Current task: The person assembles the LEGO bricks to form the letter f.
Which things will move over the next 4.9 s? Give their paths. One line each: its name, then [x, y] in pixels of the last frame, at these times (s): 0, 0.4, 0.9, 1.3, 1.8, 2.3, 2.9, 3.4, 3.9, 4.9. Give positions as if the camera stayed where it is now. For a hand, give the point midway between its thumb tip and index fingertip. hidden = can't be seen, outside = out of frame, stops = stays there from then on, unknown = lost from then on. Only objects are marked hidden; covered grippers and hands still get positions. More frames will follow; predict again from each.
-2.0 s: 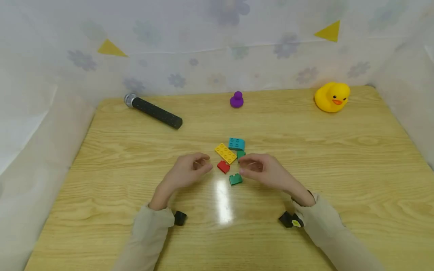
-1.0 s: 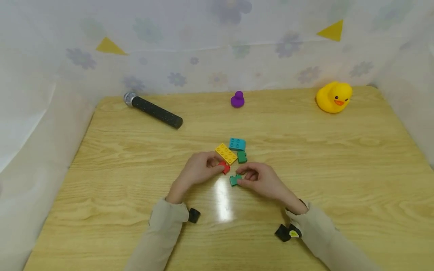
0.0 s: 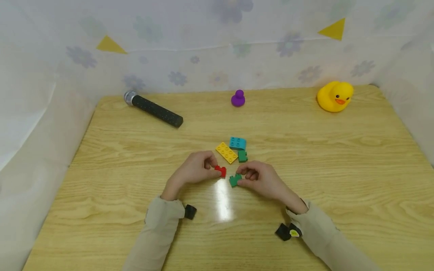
small red brick: [220, 172] [219, 170] [219, 169] [219, 171] [219, 168] [229, 170] [236, 173] [237, 174] stops
left hand: [220, 171] [219, 170] [220, 170] [221, 172] [221, 170] [231, 173] [237, 176] [238, 177] stops

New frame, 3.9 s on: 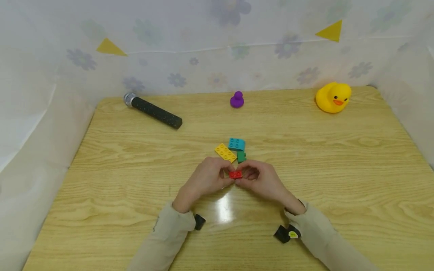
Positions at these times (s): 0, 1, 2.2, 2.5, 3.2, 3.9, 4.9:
flat yellow brick: [226, 153] [226, 153] [226, 154] [225, 155] [223, 157] [223, 156] [232, 166]
left hand: [237, 179] [237, 180] [225, 152] [221, 156] [219, 161] [219, 159] [227, 171]
right hand: [238, 177] [239, 180] [239, 181] [239, 181] [239, 181] [238, 186] [238, 181]

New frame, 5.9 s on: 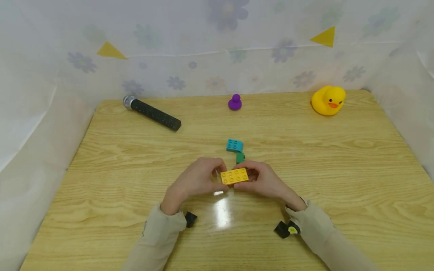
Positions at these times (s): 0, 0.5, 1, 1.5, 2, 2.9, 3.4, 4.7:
small green brick: [241, 157] [241, 157] [241, 157] [241, 157] [241, 157] [241, 157] [239, 159] [244, 148]
right hand: [236, 180] [236, 179] [236, 178] [236, 177] [235, 177] [244, 157] [244, 160] [246, 144]

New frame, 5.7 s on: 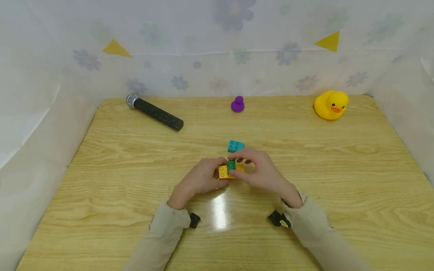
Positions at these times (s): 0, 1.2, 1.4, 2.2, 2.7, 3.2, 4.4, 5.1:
curved turquoise brick: [236, 146] [236, 146] [236, 146] [236, 146] [236, 146] [236, 148] [239, 139] [243, 153]
right hand: [231, 167] [228, 170] [228, 170] [228, 172] [240, 152] [241, 149] [244, 141] [247, 153]

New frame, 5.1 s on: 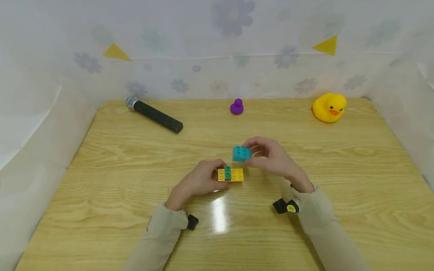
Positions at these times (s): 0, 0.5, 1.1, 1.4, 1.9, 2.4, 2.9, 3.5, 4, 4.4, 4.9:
flat yellow brick: [231, 175] [228, 175] [225, 175] [222, 172] [222, 173] [222, 173] [218, 173] [220, 173] [220, 173] [219, 173] [223, 172]
curved turquoise brick: [241, 154] [233, 165] [233, 168] [232, 167] [232, 168] [232, 169] [228, 168] [232, 169] stops
right hand: [246, 155] [236, 166] [233, 169] [233, 169] [234, 171] [234, 171] [230, 169] [234, 170] stops

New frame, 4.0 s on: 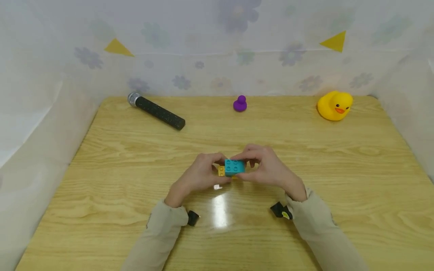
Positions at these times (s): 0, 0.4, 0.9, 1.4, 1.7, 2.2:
flat yellow brick: [222, 172] [222, 172] [225, 170] [225, 168] [227, 166] [232, 158]
curved turquoise brick: [235, 167] [235, 168] [236, 164] [233, 161] [234, 158] [234, 145]
left hand: [233, 174] [233, 174] [230, 172] [228, 169] [224, 166] [224, 159]
right hand: [236, 169] [235, 170] [237, 167] [240, 168] [240, 165] [243, 158]

